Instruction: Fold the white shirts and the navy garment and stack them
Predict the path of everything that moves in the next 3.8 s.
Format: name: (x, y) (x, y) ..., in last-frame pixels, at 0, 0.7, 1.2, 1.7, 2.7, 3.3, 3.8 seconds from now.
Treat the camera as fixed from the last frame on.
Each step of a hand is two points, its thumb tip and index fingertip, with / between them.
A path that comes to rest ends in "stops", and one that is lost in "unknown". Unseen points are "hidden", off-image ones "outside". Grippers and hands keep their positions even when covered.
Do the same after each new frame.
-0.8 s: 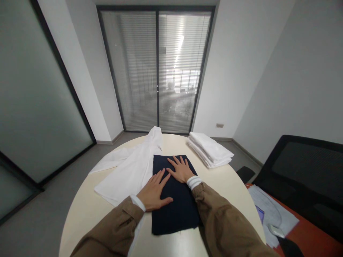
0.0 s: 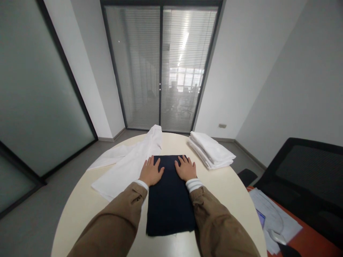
navy garment: (170, 193) (175, 192) (173, 178) (176, 181) stops
left hand: (163, 168)/(159, 159) (162, 172)/(160, 161) (160, 159)/(159, 152) (161, 172)/(163, 160) (159, 165)/(158, 165) (159, 166)/(158, 161) (166, 166)/(168, 158)
right hand: (175, 162)/(178, 157) (184, 168)/(191, 162) (185, 168)/(185, 159) (187, 169)/(185, 162) (192, 167)/(192, 167) (193, 170)/(194, 168) (191, 168)/(189, 165)

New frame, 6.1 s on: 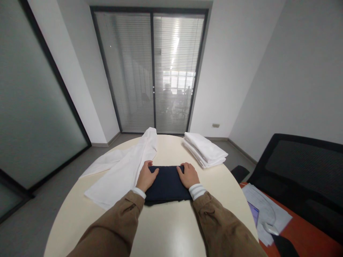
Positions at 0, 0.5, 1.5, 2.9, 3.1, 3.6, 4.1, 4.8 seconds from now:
navy garment: (168, 184) (170, 178) (176, 167) (200, 143) (202, 140) (205, 142) stops
left hand: (157, 169)/(153, 163) (154, 161)/(149, 157) (155, 162)/(156, 162) (158, 165)/(159, 166) (157, 164)/(159, 166) (159, 163)/(160, 165) (158, 167)/(160, 166) (136, 165)/(136, 160)
right hand: (178, 167)/(180, 166) (181, 164)/(183, 160) (190, 163)/(188, 157) unknown

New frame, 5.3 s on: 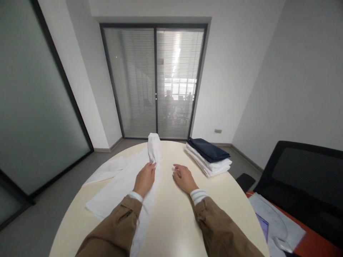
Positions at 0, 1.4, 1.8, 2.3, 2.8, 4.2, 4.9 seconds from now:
white long-sleeved shirt: (130, 180) (148, 176) (165, 184) (168, 184) (164, 185) (158, 178) (156, 179)
left hand: (153, 169)/(157, 164) (157, 174)/(156, 176) (165, 170)/(166, 172) (159, 197)/(160, 180) (154, 181)/(154, 174) (162, 191)/(157, 175) (158, 188)/(153, 172)
right hand: (176, 174)/(174, 166) (188, 165)/(184, 157) (184, 168)/(179, 164) (202, 164)/(196, 161) (172, 186)/(172, 170) (180, 184)/(183, 167) (197, 163)/(196, 161)

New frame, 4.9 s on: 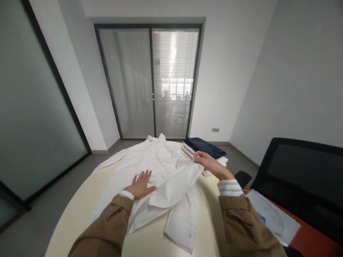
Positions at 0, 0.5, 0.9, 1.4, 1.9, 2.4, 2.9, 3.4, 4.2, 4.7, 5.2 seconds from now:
white long-sleeved shirt: (153, 178) (152, 182) (152, 186) (153, 188) (152, 188) (153, 189) (154, 194) (155, 193) (156, 193) stops
left hand: (156, 188)/(151, 172) (163, 234)/(169, 190) (173, 247)/(172, 214) (181, 236)/(177, 203) outside/(183, 207) outside/(197, 232) outside outside (171, 177)/(172, 177) (158, 165)/(155, 157) (158, 206)/(163, 177)
right hand: (193, 161)/(193, 160) (194, 183)/(189, 182) (195, 180)/(189, 172) (199, 184)/(200, 188) (209, 145)/(206, 143) (203, 152)/(203, 153) (213, 139)/(214, 132) (176, 172)/(174, 166) (186, 176)/(181, 174) (185, 188)/(180, 180) (183, 189)/(180, 182)

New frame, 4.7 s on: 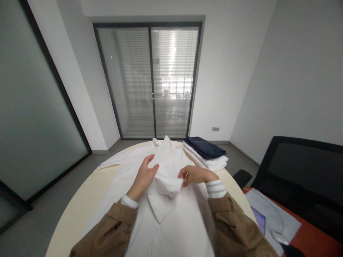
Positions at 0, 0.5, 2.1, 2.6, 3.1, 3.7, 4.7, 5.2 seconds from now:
white long-sleeved shirt: (155, 194) (157, 194) (158, 195) (157, 195) (158, 196) (162, 202) (154, 196) (153, 195)
left hand: (158, 165)/(154, 157) (157, 206)/(162, 177) (141, 182)/(143, 180) (132, 197)/(133, 185) (138, 196)/(136, 189) (147, 224)/(141, 211) (162, 184)/(162, 185) (161, 186)/(162, 185)
right hand: (185, 188)/(180, 180) (182, 188)/(179, 182) (183, 191)/(180, 180) (187, 192)/(182, 184) (177, 200)/(173, 189) (187, 216)/(182, 203) (176, 155)/(176, 156) (175, 158)/(177, 158)

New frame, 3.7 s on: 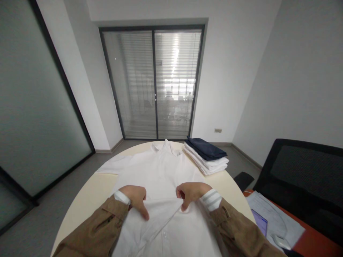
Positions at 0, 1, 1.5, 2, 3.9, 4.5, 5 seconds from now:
white long-sleeved shirt: (161, 200) (153, 195) (152, 193) (152, 193) (154, 195) (151, 191) (149, 191)
left hand: (146, 220)/(140, 208) (162, 183)/(161, 184) (160, 184)/(161, 183) (160, 185)/(161, 184) (154, 179)/(154, 180) (153, 179)/(154, 178) (150, 178)/(150, 178)
right hand: (185, 214)/(180, 201) (176, 155)/(175, 156) (175, 158)/(177, 158) (175, 157)/(178, 156) (185, 159)/(186, 160) (176, 152)/(174, 151) (178, 148)/(178, 148)

